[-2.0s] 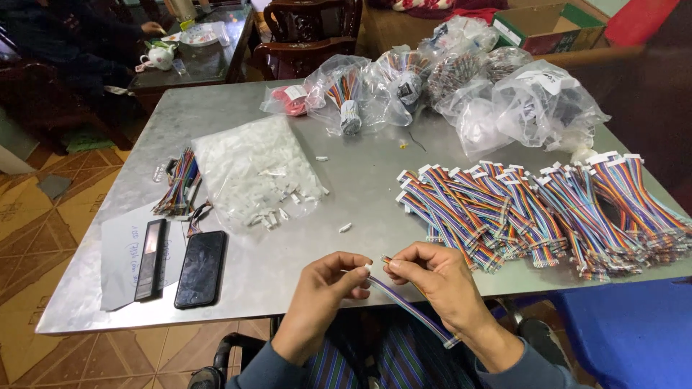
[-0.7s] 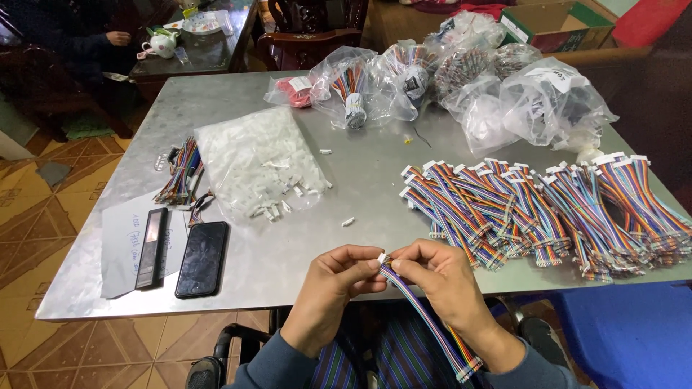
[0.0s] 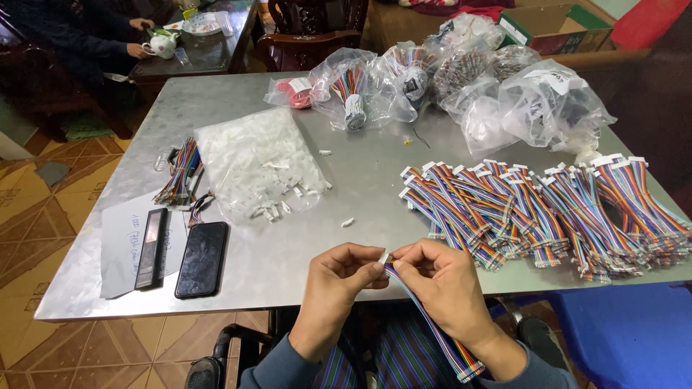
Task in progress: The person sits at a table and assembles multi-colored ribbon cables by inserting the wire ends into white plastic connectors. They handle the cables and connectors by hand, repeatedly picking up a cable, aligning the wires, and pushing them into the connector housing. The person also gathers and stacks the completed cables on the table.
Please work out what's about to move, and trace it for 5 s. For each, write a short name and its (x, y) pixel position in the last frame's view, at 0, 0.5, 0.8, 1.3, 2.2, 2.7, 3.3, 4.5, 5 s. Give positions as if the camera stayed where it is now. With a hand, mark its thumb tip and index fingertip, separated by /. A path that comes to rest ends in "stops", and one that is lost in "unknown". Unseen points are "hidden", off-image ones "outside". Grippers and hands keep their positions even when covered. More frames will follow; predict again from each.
rainbow ribbon cable with white connectors: (429, 318) (423, 301) (409, 277) (393, 271) (377, 267) (401, 297) (399, 302) hidden hidden
bunch of finished ribbon cables: (483, 213) (483, 213) (483, 213) (483, 213) (483, 213) (483, 213) (483, 213) (460, 211) (454, 211)
left hand: (384, 265)/(382, 255) (378, 255)/(380, 246) (378, 255)/(380, 247) (380, 257)/(382, 253) (365, 250)/(366, 274) (348, 238)/(376, 266) (362, 247)/(361, 272) (419, 218)/(406, 188) (448, 187)/(392, 171)
right hand: (396, 262)/(397, 273) (390, 257)/(388, 269) (390, 257)/(391, 266) (388, 256)/(386, 264) (372, 266)/(376, 281) (375, 268)/(378, 283) (370, 269)/(375, 280) (500, 214)/(526, 195) (489, 185)/(509, 210)

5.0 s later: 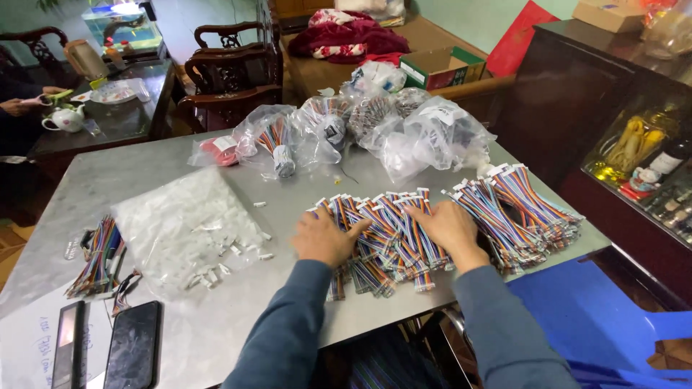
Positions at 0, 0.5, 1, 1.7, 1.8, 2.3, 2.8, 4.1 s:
bunch of finished ribbon cables: (383, 240) (370, 245) (363, 241) (357, 245) (355, 245) (345, 244) (345, 245) (339, 217)
left hand: (372, 220)/(322, 213) (371, 241)/(340, 221) (360, 244)/(316, 200) (366, 236)/(333, 222) (367, 235)/(342, 220) (362, 228)/(335, 215) (370, 232)/(347, 220) (360, 230)/(309, 182)
right hand: (406, 211)/(428, 228) (369, 219)/(381, 228) (364, 221)/(378, 229) (351, 222)/(362, 224) (346, 227)/(357, 229) (322, 218)/(341, 236) (320, 219)/(341, 232) (316, 226)/(336, 208)

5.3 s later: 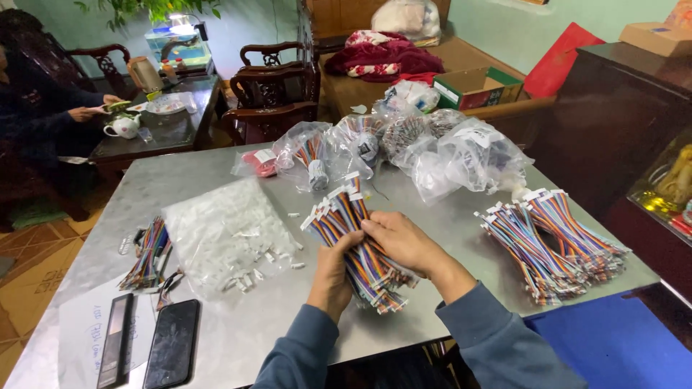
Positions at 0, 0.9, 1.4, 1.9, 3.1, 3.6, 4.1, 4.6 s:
bunch of finished ribbon cables: (357, 244) (345, 262) (338, 253) (344, 260) (340, 266) (332, 264) (339, 268) (363, 257)
rainbow ribbon cable with white connectors: hidden (393, 276) (396, 263) (400, 252) (349, 253) hidden hidden hidden
left hand: (368, 231)/(356, 224) (344, 238)/(341, 242) (332, 237)/(336, 234) (333, 241)/(343, 239) (333, 248)/(343, 246) (322, 244)/(335, 240) (339, 252)/(345, 252) (380, 252)/(370, 227)
right hand: (359, 222)/(368, 244) (375, 223)/(370, 206) (415, 258)/(411, 242) (423, 232)/(420, 223) (372, 264)/(368, 265) (391, 282)/(383, 279) (385, 291)/(380, 278) (359, 246)/(347, 233)

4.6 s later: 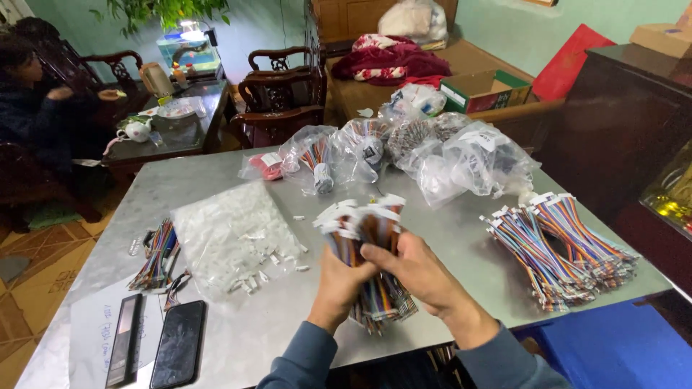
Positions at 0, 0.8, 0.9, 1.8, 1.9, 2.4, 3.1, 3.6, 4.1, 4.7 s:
bunch of finished ribbon cables: (367, 259) (370, 245) (371, 245) (359, 255) (353, 253) (318, 281) (328, 283) (340, 287) (360, 297) (352, 310)
yellow rubber band: (369, 226) (369, 226) (369, 226) (369, 226) (369, 226) (369, 226) (369, 233) (385, 280) hidden hidden
left hand: (383, 255)/(374, 230) (390, 259)/(381, 230) (389, 261)/(381, 234) (376, 275)/(369, 253) (377, 275)/(371, 250) (327, 263)/(321, 257) (341, 268)/(351, 253) (365, 283)/(355, 277) (386, 299)/(381, 287) (377, 312)/(360, 307)
right hand: (362, 248)/(351, 236) (359, 253)/(355, 243) (360, 254)/(356, 241) (384, 231)/(385, 170) (335, 275)/(335, 202) (396, 197)/(393, 196) (369, 232)/(371, 230) (386, 262)/(386, 258) (383, 280)/(381, 269) (393, 333)/(377, 332)

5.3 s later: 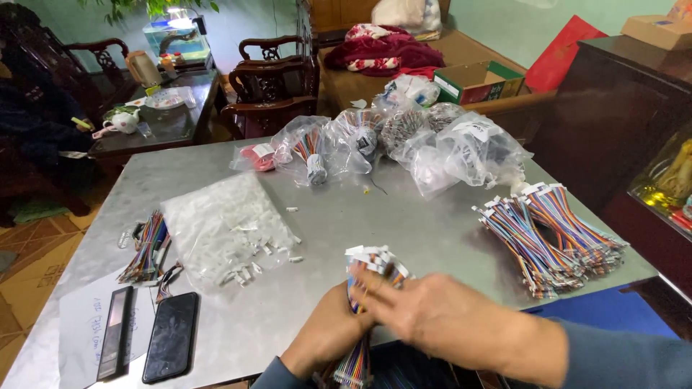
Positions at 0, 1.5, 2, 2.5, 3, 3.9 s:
bunch of finished ribbon cables: (364, 308) (345, 309) (403, 284) (485, 257) (463, 232) (463, 232)
left hand: (383, 306)/(394, 294) (380, 324)/(374, 284) (373, 248)/(416, 251) (339, 281)/(339, 279) (338, 279)/(336, 273) (335, 277)/(334, 275)
right hand: (405, 314)/(355, 293) (383, 316)/(375, 311) (413, 295)/(399, 267) (454, 213)/(474, 196) (303, 173)/(314, 169) (302, 94)/(313, 98)

